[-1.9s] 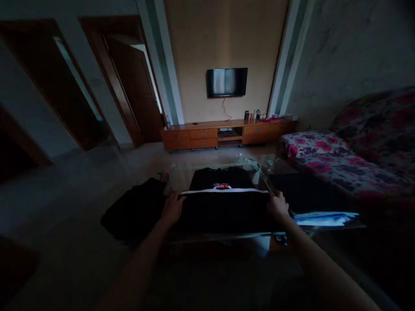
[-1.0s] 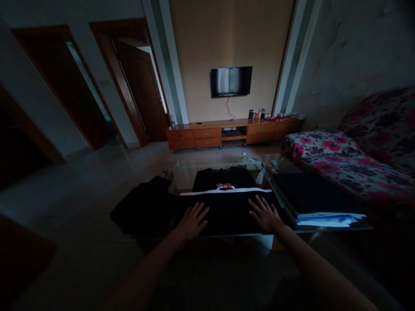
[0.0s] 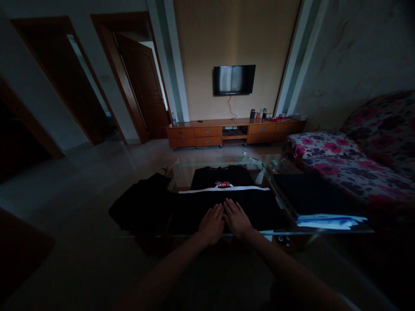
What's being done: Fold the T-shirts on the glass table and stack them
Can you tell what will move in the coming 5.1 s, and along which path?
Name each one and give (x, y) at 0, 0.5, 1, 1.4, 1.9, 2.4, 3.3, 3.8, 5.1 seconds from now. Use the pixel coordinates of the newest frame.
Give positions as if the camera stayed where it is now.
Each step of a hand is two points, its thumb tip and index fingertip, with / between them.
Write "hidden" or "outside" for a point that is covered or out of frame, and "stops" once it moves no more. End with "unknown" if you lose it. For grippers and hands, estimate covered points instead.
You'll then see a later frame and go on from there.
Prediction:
left hand: (225, 221)/(225, 209) (208, 220)/(206, 205) (197, 219)/(190, 202) (209, 208)/(208, 197) (206, 204)/(201, 192) (193, 201)/(186, 191) (200, 205)/(196, 194) (189, 203)/(185, 192) (198, 205)/(198, 194)
right hand: (224, 216)/(223, 204) (246, 214)/(249, 201) (262, 212)/(262, 199) (223, 202)/(227, 191) (228, 200)/(232, 189) (257, 197)/(261, 189) (245, 199)/(247, 190) (255, 197)/(259, 189) (253, 196)/(261, 186)

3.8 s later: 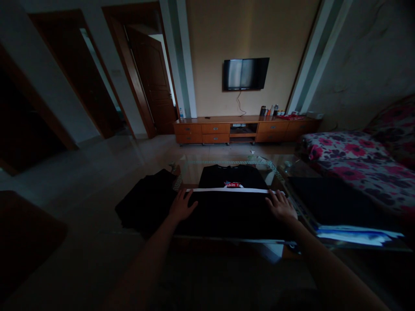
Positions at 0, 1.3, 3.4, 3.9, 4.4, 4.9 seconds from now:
left hand: (196, 202)/(192, 190) (206, 204)/(206, 193) (206, 171)/(206, 172) (206, 167)/(208, 163) (201, 166)/(203, 164) (190, 208)/(198, 208)
right hand: (267, 199)/(270, 191) (265, 198)/(273, 188) (256, 165)/(253, 161) (256, 168)/(254, 163) (267, 165)/(263, 161) (283, 208)/(276, 206)

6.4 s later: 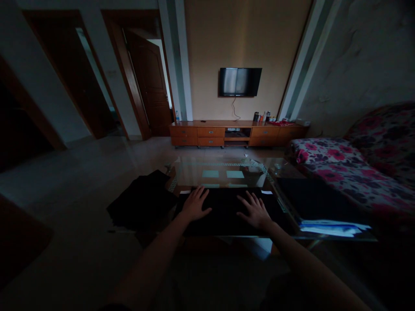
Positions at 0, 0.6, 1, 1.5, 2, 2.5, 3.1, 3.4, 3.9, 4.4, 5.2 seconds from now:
left hand: (211, 209)/(208, 190) (214, 196)/(211, 192) (221, 204)/(221, 191) (217, 202)/(210, 189) (210, 200)/(202, 189) (207, 197)/(202, 187) (220, 201)/(217, 189) (223, 202)/(222, 191) (225, 204)/(226, 195) (215, 209)/(212, 196) (205, 203)/(201, 191)
right hand: (238, 211)/(240, 196) (231, 200)/(237, 194) (220, 199)/(222, 191) (224, 199)/(228, 190) (243, 198)/(249, 188) (245, 196)/(258, 189) (235, 198)/(241, 188) (226, 200)/(230, 191) (225, 203)/(226, 194) (239, 207)/(243, 195) (253, 200)/(258, 191)

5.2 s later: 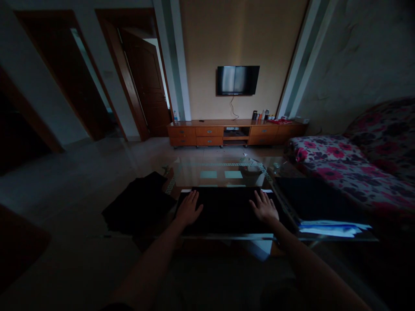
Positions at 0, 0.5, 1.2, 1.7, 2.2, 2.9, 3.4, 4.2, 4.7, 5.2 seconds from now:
black T-shirt with white hem and red print: (228, 211) (228, 211) (228, 211) (228, 211) (228, 211) (227, 214) (243, 209) (254, 211) hidden hidden
left hand: (202, 205)/(198, 193) (193, 203)/(187, 192) (203, 214)/(204, 202) (186, 215)/(184, 204) (186, 211)/(181, 204) (189, 213)/(189, 206) (215, 189)/(220, 185) (216, 202)/(216, 203) (218, 210)/(217, 212) (223, 212)/(223, 205)
right hand: (251, 202)/(257, 192) (258, 201)/(266, 192) (248, 208)/(254, 198) (262, 215)/(266, 204) (272, 207)/(276, 205) (221, 205)/(219, 200) (245, 181)/(234, 186) (269, 201)/(270, 196) unknown

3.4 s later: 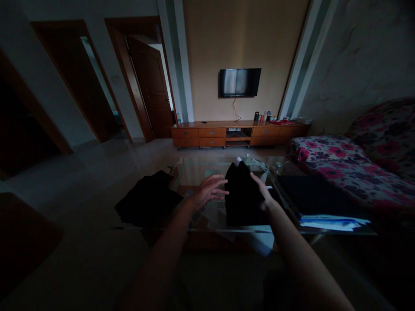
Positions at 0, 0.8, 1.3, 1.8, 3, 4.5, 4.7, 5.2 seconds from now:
black T-shirt with white hem and red print: (246, 198) (256, 205) hidden hidden (228, 224) stops
left hand: (220, 182)/(224, 179) (220, 196)/(220, 197) (222, 204)/(222, 205) (227, 205)/(227, 199) (228, 207)/(226, 195) (219, 198)/(226, 189) (218, 204)/(225, 190) (227, 198)/(228, 190)
right hand: (247, 176)/(237, 181) (270, 197)/(271, 193) unknown

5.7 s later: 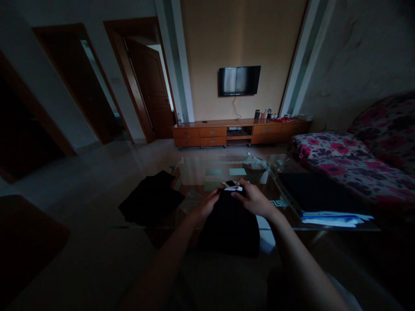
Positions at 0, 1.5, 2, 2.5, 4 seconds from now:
black T-shirt with white hem and red print: (230, 221) (229, 208) (229, 203) (225, 208) (225, 211)
left hand: (223, 192)/(228, 188) (214, 190)/(212, 188) (206, 180)/(205, 180) (208, 194)/(205, 189) (211, 202)/(208, 191)
right hand: (234, 194)/(236, 191) (250, 197)/(253, 195) (246, 189)/(243, 184) (240, 196)/(241, 188) (226, 216)/(232, 208)

